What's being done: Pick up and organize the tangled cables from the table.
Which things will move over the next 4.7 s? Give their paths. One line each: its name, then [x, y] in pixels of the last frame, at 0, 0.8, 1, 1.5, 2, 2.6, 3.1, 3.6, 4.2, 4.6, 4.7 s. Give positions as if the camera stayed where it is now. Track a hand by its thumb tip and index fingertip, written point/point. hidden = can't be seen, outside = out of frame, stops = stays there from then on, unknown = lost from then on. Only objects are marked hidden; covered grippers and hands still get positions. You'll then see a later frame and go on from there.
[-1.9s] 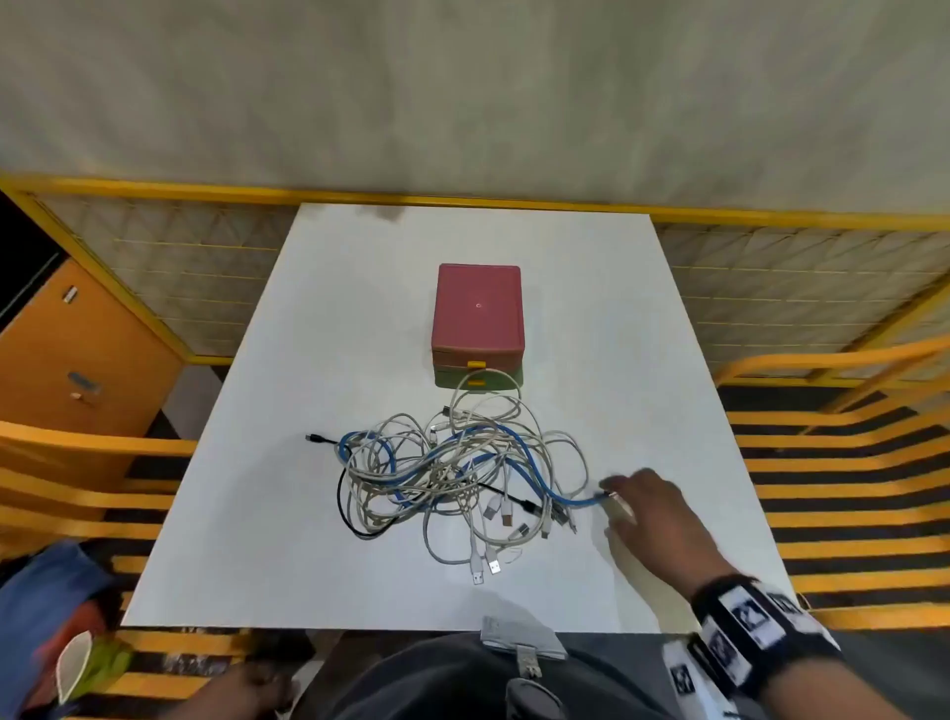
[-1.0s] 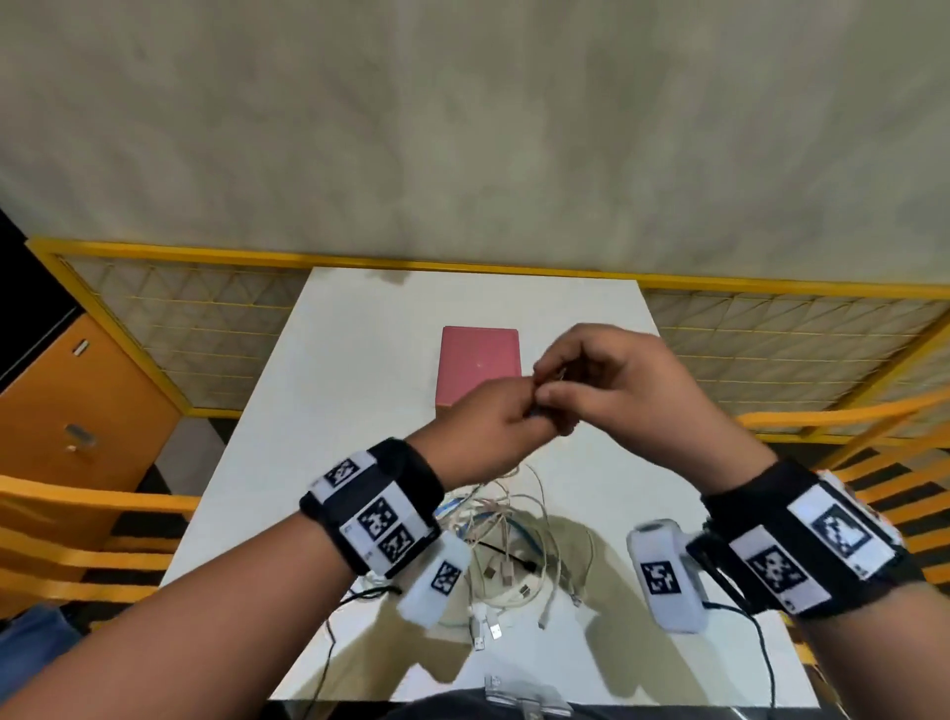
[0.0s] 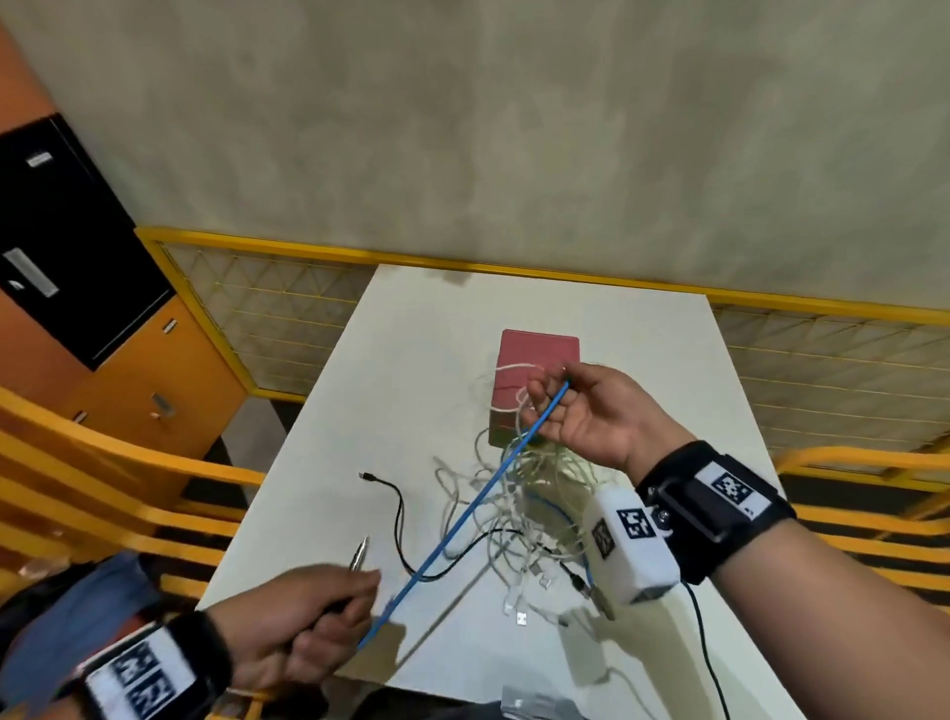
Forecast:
blue USB cable: [468, 512] [516, 513] [470, 537] [489, 561] [499, 535] [434, 559] [455, 536] [492, 500] [481, 466] [497, 521] [479, 563]
tangle of white cables: [527, 497] [542, 516] [518, 482] [517, 484] [530, 470] [530, 493] [550, 488] [538, 480] [546, 488] [553, 500] [554, 486]
left hand: [385, 578]/[350, 610] [536, 473]/[522, 496] [468, 576]/[441, 599] [413, 657]/[417, 647] [529, 488]/[528, 504] [458, 421]/[435, 477] [489, 389]/[529, 435] [543, 382]/[572, 414] [523, 341]/[533, 367] [549, 413]/[558, 442] [538, 456]/[542, 487]
right hand: [564, 364]/[552, 374] [538, 402]/[526, 410] [529, 413]/[520, 416] [528, 426]/[518, 429] [515, 437]/[507, 452] [606, 481]/[624, 542] [575, 508]/[580, 526] [525, 489]/[523, 498] [566, 499]/[568, 505] [595, 452]/[582, 449] [607, 448]/[617, 425]

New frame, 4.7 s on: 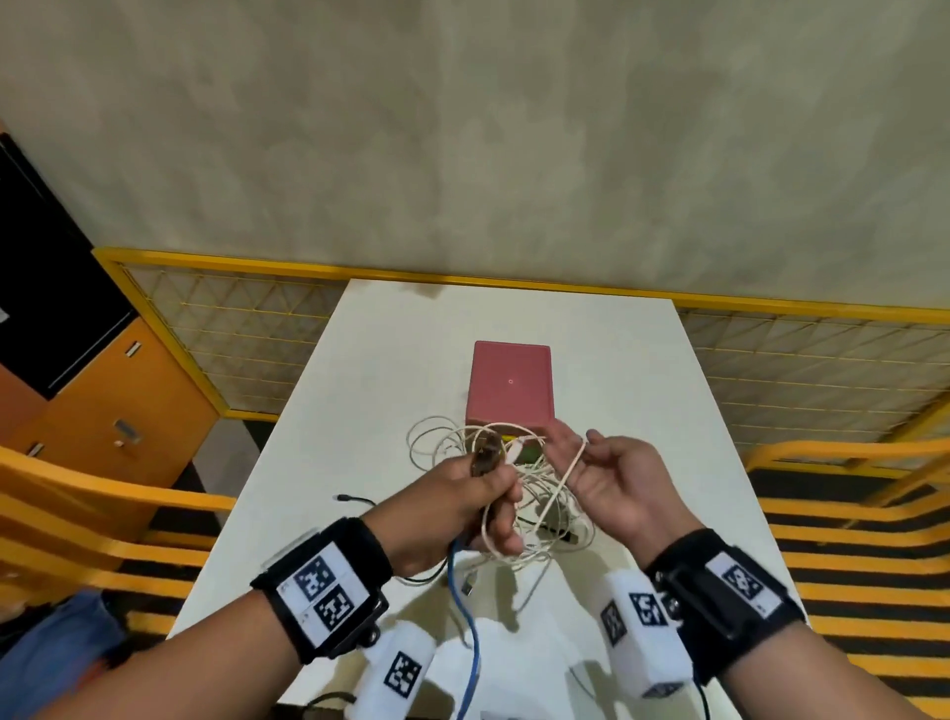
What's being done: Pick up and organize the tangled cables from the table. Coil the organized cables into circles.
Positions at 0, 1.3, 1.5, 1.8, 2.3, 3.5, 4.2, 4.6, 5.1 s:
blue USB cable: [456, 579] [478, 555] [385, 667] [400, 502] [483, 512] [389, 561] [343, 585] [373, 533] [482, 504]
tangle of white cables: [522, 497] [490, 495] [483, 503] [487, 507] [495, 505] [504, 495] [504, 495] [504, 509] [513, 531]
left hand: [509, 468]/[514, 498] [516, 570]/[498, 573] [416, 693]/[394, 697] [452, 529]/[406, 526] [530, 528]/[513, 532] [422, 421]/[401, 456] [397, 480]/[412, 495] [430, 408]/[468, 461] [501, 396]/[551, 415]
right hand: [578, 455]/[587, 431] [530, 435]/[515, 440] [538, 435]/[524, 440] [537, 438]/[521, 441] [518, 441]/[501, 446] [441, 543]/[428, 571] [585, 512]/[576, 508] [549, 463]/[538, 474] [513, 473]/[499, 461]

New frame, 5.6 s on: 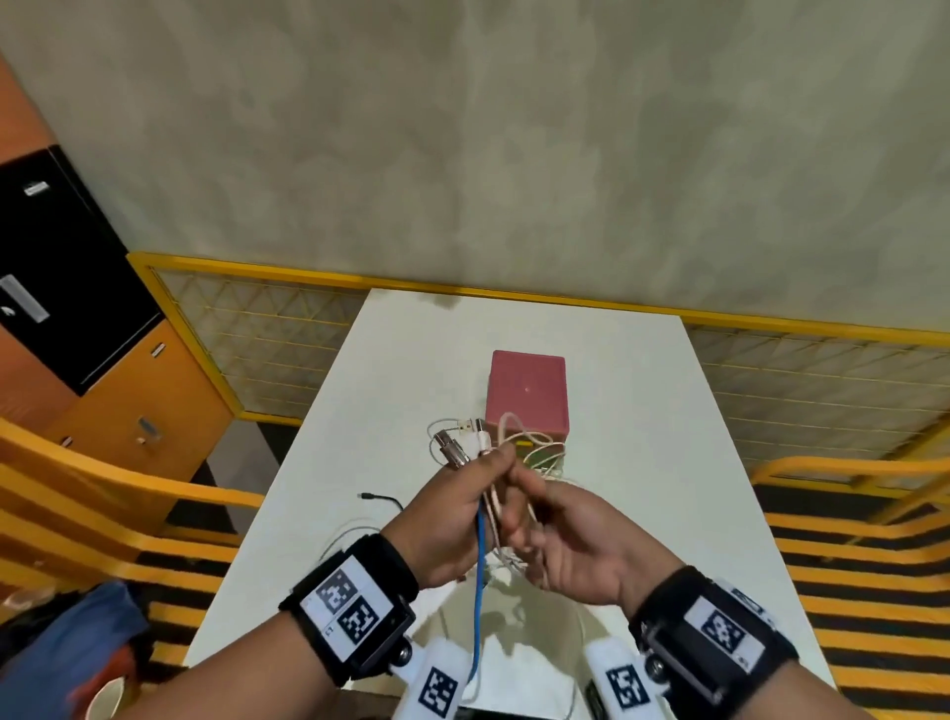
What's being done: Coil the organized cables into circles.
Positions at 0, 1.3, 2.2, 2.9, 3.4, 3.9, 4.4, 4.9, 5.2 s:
blue USB cable: [481, 534] [440, 616] [438, 606] [270, 605] [297, 601] [403, 562] [508, 512] [491, 547] [353, 627]
tangle of white cables: [520, 490] [481, 492] [479, 507] [507, 507] [507, 507] [513, 516] [547, 537] [531, 586] [533, 504]
left hand: [508, 444]/[546, 489] [471, 644]/[447, 640] [474, 656]/[448, 637] [324, 496]/[345, 507] [345, 477]/[387, 510] [465, 444]/[491, 454] [557, 403]/[581, 395] [525, 425]/[547, 464] [411, 611]/[388, 660]
right hand: [512, 476]/[513, 512] [539, 460]/[527, 458] [519, 447]/[509, 446] [459, 675]/[444, 682] [526, 574]/[507, 560] [534, 468]/[542, 464] [554, 435]/[546, 424] [554, 444]/[530, 463] [594, 433]/[581, 427]

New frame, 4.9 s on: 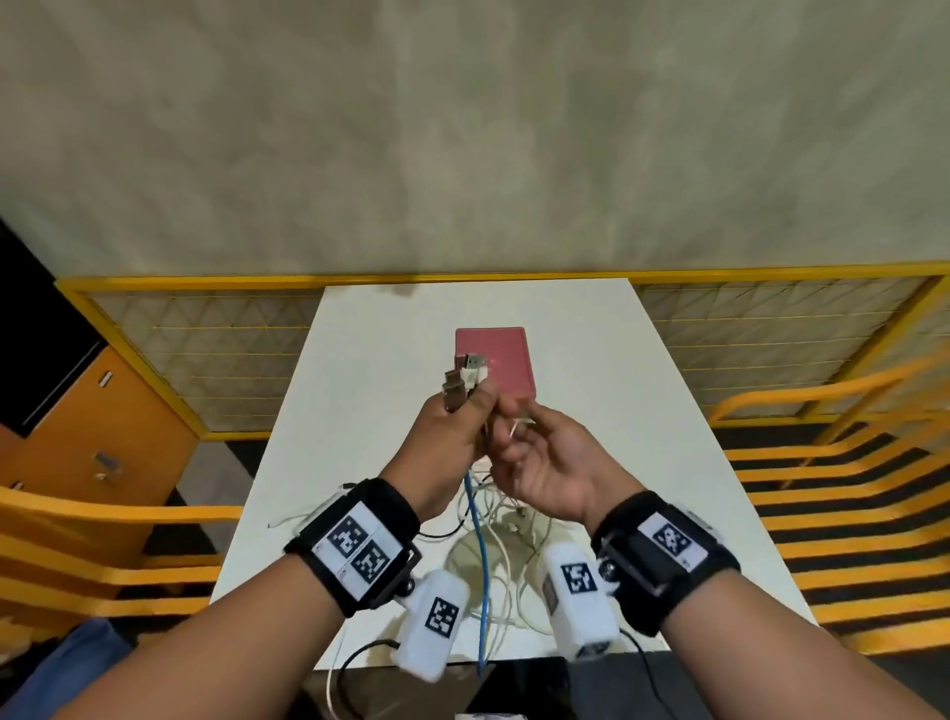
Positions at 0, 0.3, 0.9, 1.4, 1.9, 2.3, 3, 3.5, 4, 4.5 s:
blue USB cable: [471, 497] [349, 589] [462, 428] [381, 613] [478, 450] [447, 524] [461, 454] [432, 577] [404, 518] [444, 507]
tangle of white cables: [512, 527] [505, 455] [477, 521] [481, 461] [489, 512] [479, 454] [521, 444] [483, 479] [517, 472] [499, 486]
left hand: [488, 381]/[512, 414] [402, 565]/[386, 614] [503, 432]/[496, 426] [418, 657]/[401, 653] [521, 463]/[508, 451] [490, 520]/[481, 518] [503, 464]/[492, 451] [464, 613]/[440, 602] [449, 516]/[433, 523] [484, 498]/[479, 503]
right hand: [520, 400]/[499, 420] [555, 387]/[542, 382] [495, 410]/[474, 408] [527, 410]/[514, 403] [487, 438]/[465, 435] [504, 407]/[499, 411] [502, 442]/[477, 441] [535, 444]/[521, 442] [504, 461]/[495, 457] [487, 438]/[472, 442]

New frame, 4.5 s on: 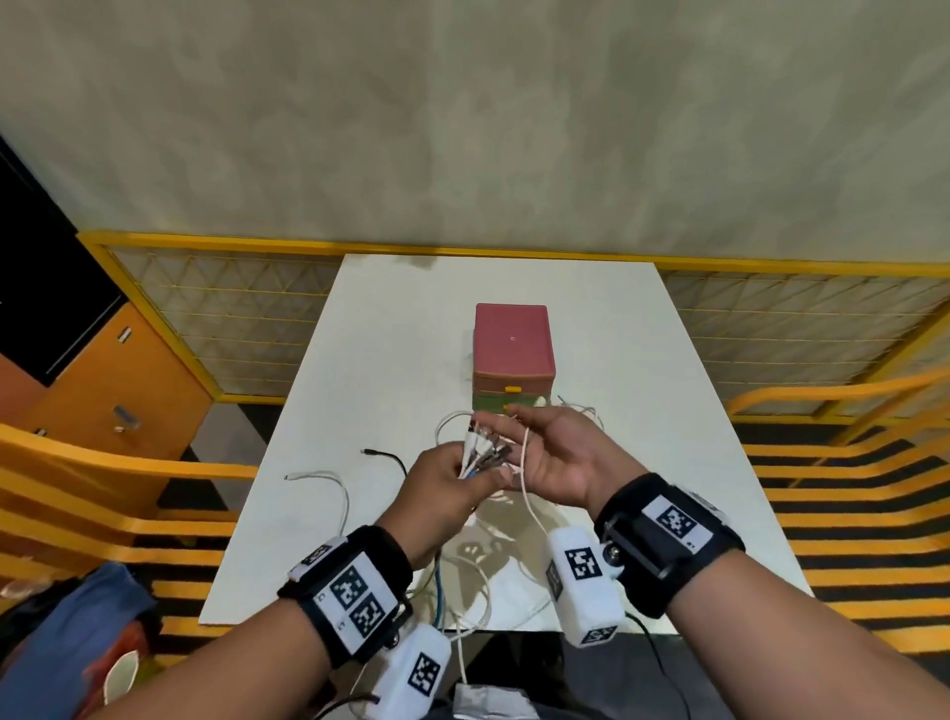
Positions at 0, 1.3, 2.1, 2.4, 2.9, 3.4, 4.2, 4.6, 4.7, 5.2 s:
blue USB cable: [463, 478] [409, 555] [446, 492] [479, 478] [499, 481] [459, 545] [485, 429] [391, 608] [394, 569] [478, 464]
tangle of white cables: [520, 460] [533, 457] [545, 449] [551, 442] [537, 450] [513, 460] [551, 428] [509, 476] [508, 477] [537, 461]
left hand: [503, 472]/[498, 476] [459, 470]/[450, 497] [457, 409]/[502, 441] [495, 382]/[533, 383] [507, 361]/[547, 374] [490, 431]/[488, 469] [519, 451]/[521, 437] [421, 642]/[423, 640] [432, 600]/[415, 601] [519, 488]/[515, 476]
right hand: [508, 413]/[493, 416] [604, 447]/[597, 450] [589, 479]/[577, 480] [552, 384]/[556, 383] [545, 397]/[542, 400] [540, 396]/[528, 405] [521, 410]/[510, 419] [577, 379]/[567, 376] [563, 390]/[552, 389] [512, 426]/[496, 423]

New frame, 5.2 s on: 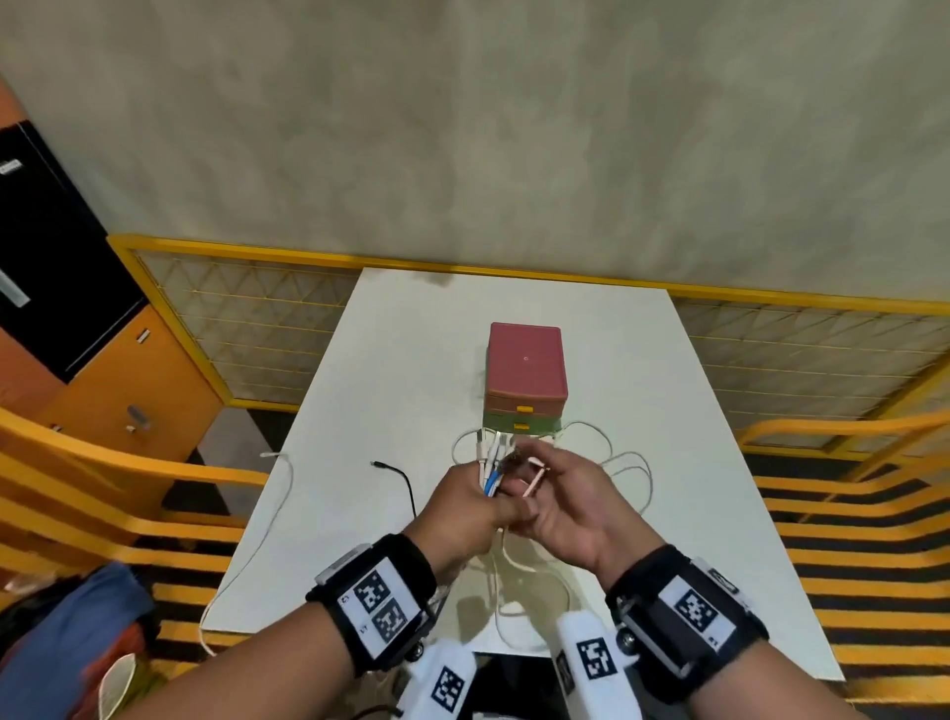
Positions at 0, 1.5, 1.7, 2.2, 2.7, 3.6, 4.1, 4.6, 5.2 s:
blue USB cable: [491, 482] [456, 522] [445, 496] [429, 498] [408, 507] [425, 502] [491, 473] [486, 499] [391, 627]
tangle of white cables: [549, 482] [553, 486] [553, 486] [553, 486] [554, 489] [538, 492] [523, 488] [505, 529] [542, 473]
left hand: [531, 509]/[528, 497] [480, 537]/[493, 541] [475, 500]/[494, 502] [464, 481]/[482, 484] [446, 470]/[463, 474] [459, 464]/[478, 468] [542, 387]/[560, 388] [527, 393]/[547, 414] [450, 611]/[426, 642]
right hand: [526, 447]/[510, 443] [630, 486]/[617, 481] [596, 496]/[584, 487] [563, 523]/[557, 513] [579, 509]/[573, 514] [555, 496]/[556, 491] [547, 366]/[543, 370] [522, 398]/[530, 452] [607, 369]/[610, 344]

